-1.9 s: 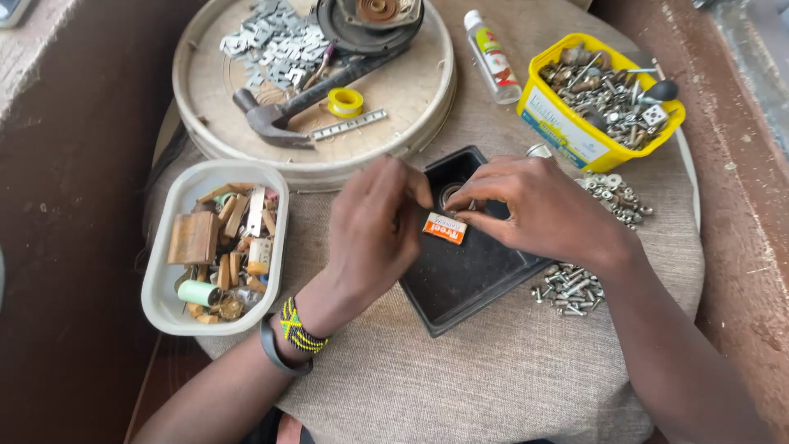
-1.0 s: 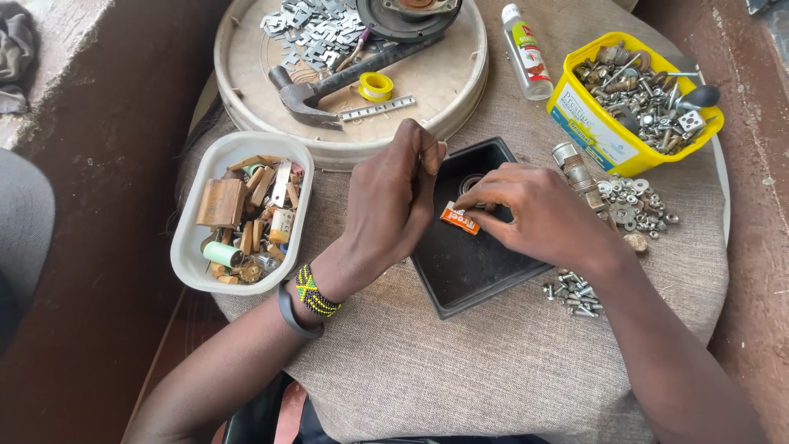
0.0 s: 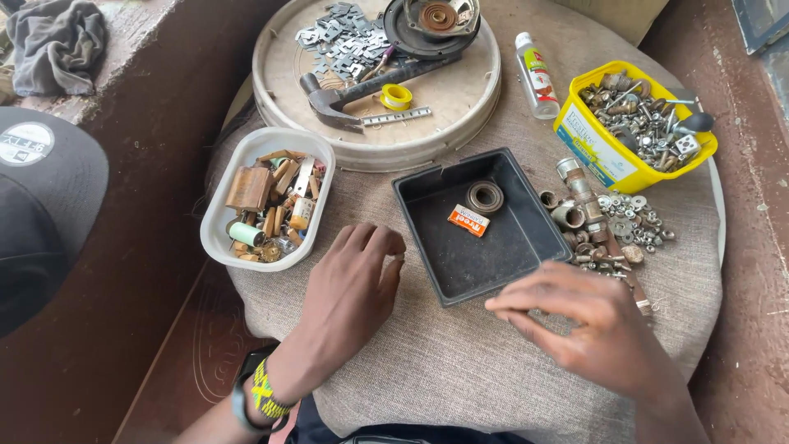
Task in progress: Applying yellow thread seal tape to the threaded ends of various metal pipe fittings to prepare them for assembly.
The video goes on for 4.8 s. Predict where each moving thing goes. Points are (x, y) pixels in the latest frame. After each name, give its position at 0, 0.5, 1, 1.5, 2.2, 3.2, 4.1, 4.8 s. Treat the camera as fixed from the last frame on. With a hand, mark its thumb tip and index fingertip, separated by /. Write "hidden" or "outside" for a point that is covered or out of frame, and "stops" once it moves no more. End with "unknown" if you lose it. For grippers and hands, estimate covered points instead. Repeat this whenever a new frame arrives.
long rusty pipe with silver end fitting: (610, 247) (610, 247) (610, 247) (610, 247) (610, 247) (610, 247) (610, 247) (612, 230)
short threaded pipe with coupling: (590, 211) (590, 211) (590, 211) (590, 211) (604, 200) (519, 228) (418, 200) (549, 268)
left hand: (400, 264)/(397, 253) (517, 337)/(511, 324) (460, 295)/(476, 288) (397, 284)/(412, 280) (489, 342)/(481, 341) (467, 253)/(474, 215) (406, 225)/(402, 187) (535, 287)/(527, 260)
right hand: (498, 318)/(489, 308) (526, 339)/(528, 316) (602, 290)/(605, 272) (655, 267)/(656, 252) (579, 204)/(589, 167) (538, 253)/(539, 205) (454, 108)/(439, 86) (597, 239)/(598, 234)

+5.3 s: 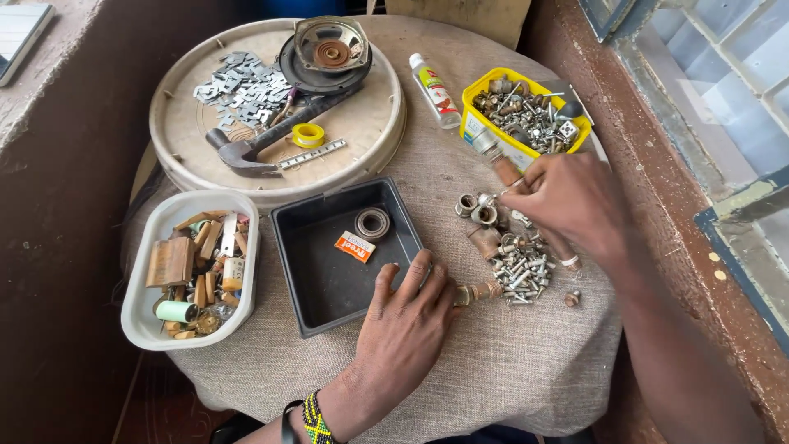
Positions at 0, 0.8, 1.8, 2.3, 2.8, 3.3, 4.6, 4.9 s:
yellow thread seal tape spool: (308, 134) (308, 134) (306, 134) (459, 175) (460, 179) (442, 171) (463, 177) (455, 193)
long rusty pipe with silver end fitting: (524, 197) (448, 248) stops
short threaded pipe with coupling: (462, 295) (427, 278) (425, 239) stops
black square plastic tray: (349, 253) (323, 245) stops
left hand: (461, 308)/(445, 288) (430, 317)/(410, 276) (458, 282)/(457, 286) (451, 206)/(443, 142) (462, 193)/(454, 152) (449, 190)/(442, 142) (468, 228)/(451, 153) (467, 212)/(462, 172)
right hand: (503, 201)/(525, 197) (436, 240)/(447, 239) (312, 141)/(310, 133) (479, 164)/(455, 158) (469, 182)/(448, 180) (454, 185)/(453, 155) (483, 174)/(479, 164) (473, 194)/(470, 182)

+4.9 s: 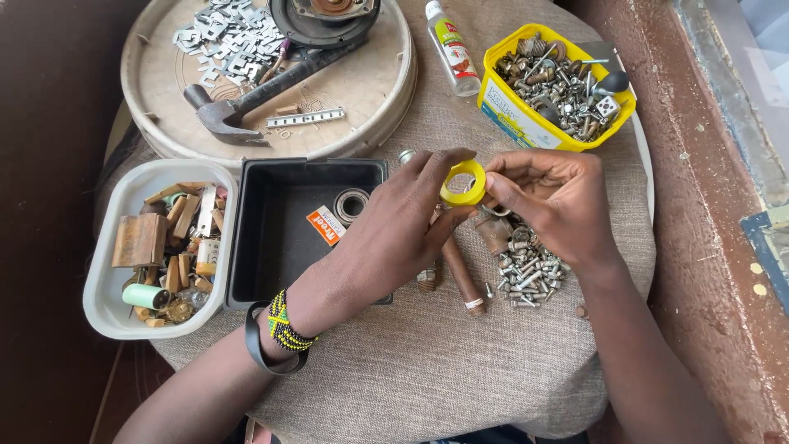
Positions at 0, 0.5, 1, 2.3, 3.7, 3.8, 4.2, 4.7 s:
yellow thread seal tape spool: (464, 183) (477, 191) (479, 191) (482, 153) (523, 223) (522, 221) (481, 262) (478, 264)
long rusty pipe with silver end fitting: (451, 253) (451, 253) (451, 253) (451, 253) (467, 230) (466, 229) (455, 228) (453, 227)
left hand: (475, 208)/(473, 159) (470, 216)/(484, 173) (467, 212)/(493, 170) (460, 173)/(491, 155) (508, 242)/(489, 258) (504, 236)/(488, 258) (474, 277)/(468, 274) (476, 282)/(467, 273)
right hand: (485, 184)/(483, 168) (504, 191)/(502, 185) (513, 194)/(503, 172) (484, 237)/(477, 224) (505, 263)/(495, 267) (508, 269)/(488, 263) (525, 265)/(472, 259) (499, 301)/(475, 239)

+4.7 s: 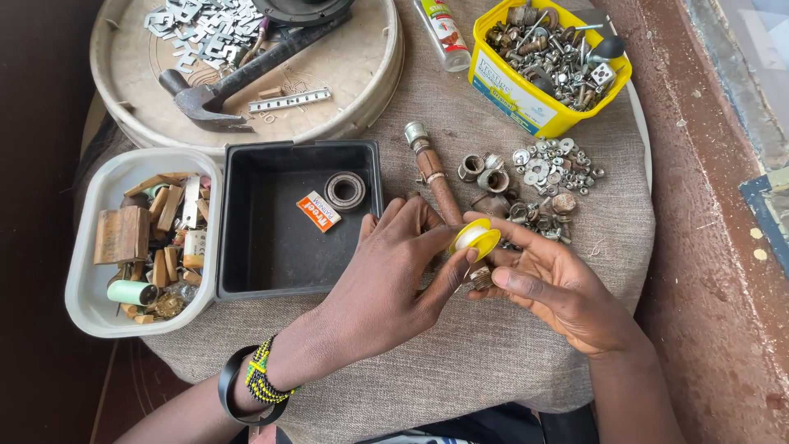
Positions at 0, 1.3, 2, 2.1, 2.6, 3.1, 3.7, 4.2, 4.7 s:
yellow thread seal tape spool: (473, 241) (496, 233) (529, 224) (530, 214) (524, 217) (537, 275) (521, 280) (519, 283) (530, 279)
long rusty pipe with silver end fitting: (446, 203) (452, 196) (457, 204) (458, 205) (455, 215) (449, 219) (430, 212) (429, 209) (434, 206)
left hand: (472, 258)/(463, 251) (499, 252)/(485, 254) (531, 253)/(511, 244) (532, 247)/(512, 233) (528, 265)/(512, 230) (529, 319)/(537, 278) (460, 277)/(486, 249) (480, 311)/(462, 278) (477, 287)/(459, 282)
right hand: (497, 277)/(470, 216) (478, 293)/(506, 229) (486, 282)/(557, 202) (482, 287)/(551, 203) (476, 314)/(498, 258) (550, 293)/(538, 247) (539, 303)/(525, 256) (534, 302)/(523, 256) (545, 295)/(531, 253)

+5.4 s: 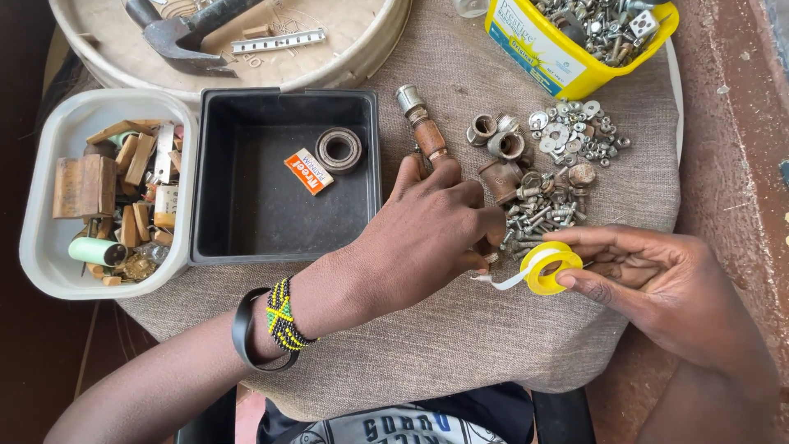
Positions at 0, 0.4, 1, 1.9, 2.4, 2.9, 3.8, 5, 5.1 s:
yellow thread seal tape spool: (551, 268) (547, 260) (545, 257) (564, 263) (565, 255) (522, 263) (521, 251) (542, 278) (540, 283)
long rusty pipe with silver end fitting: (444, 168) (444, 170) (445, 171) (447, 170) (465, 206) (456, 162) (459, 149) (464, 149) (465, 151)
left hand: (488, 275)/(481, 249) (504, 302)/(500, 269) (490, 282)/(467, 266) (486, 276)/(503, 242) (484, 261)/(502, 233) (487, 217)/(528, 162) (520, 208)/(515, 161) (470, 195)/(528, 197) (458, 203)/(527, 199)
right hand: (567, 285)/(554, 236) (565, 278)/(555, 230) (561, 272)/(554, 229) (583, 273)/(569, 234) (582, 267)/(579, 214) (537, 272)/(523, 207) (533, 259)/(523, 193) (555, 268)/(547, 225) (555, 270)/(542, 231)

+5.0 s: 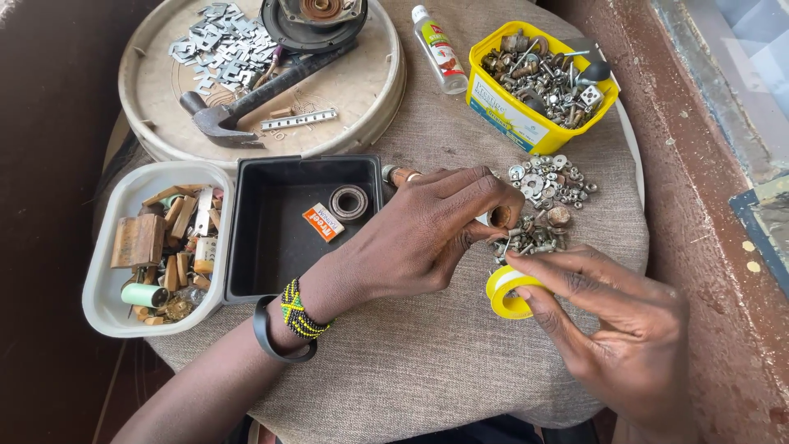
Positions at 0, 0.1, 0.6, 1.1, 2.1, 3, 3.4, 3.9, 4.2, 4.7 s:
yellow thread seal tape spool: (515, 292) (514, 297) (457, 327) (450, 320) stops
long rusty pipe with silver end fitting: (449, 197) (450, 199) (469, 184) (457, 184) (467, 181) (474, 180) (470, 178) (464, 165) (447, 148) (435, 144)
left hand: (456, 232)/(499, 230) (448, 239)/(499, 232) (483, 191)/(504, 193) (490, 202)/(505, 182) (490, 201)/(507, 171) (501, 205)/(514, 165) (499, 202)/(511, 163) (486, 185)/(500, 142) (463, 166)/(481, 114) (447, 163)/(472, 128)
right hand: (529, 288)/(518, 253) (529, 289)/(515, 258) (455, 322)/(436, 295) (507, 207)/(524, 179) (519, 203)/(522, 199) (511, 199)/(509, 204) (498, 192)/(502, 199) (516, 183)/(523, 165) (482, 163)/(481, 146) (474, 165)/(464, 150)

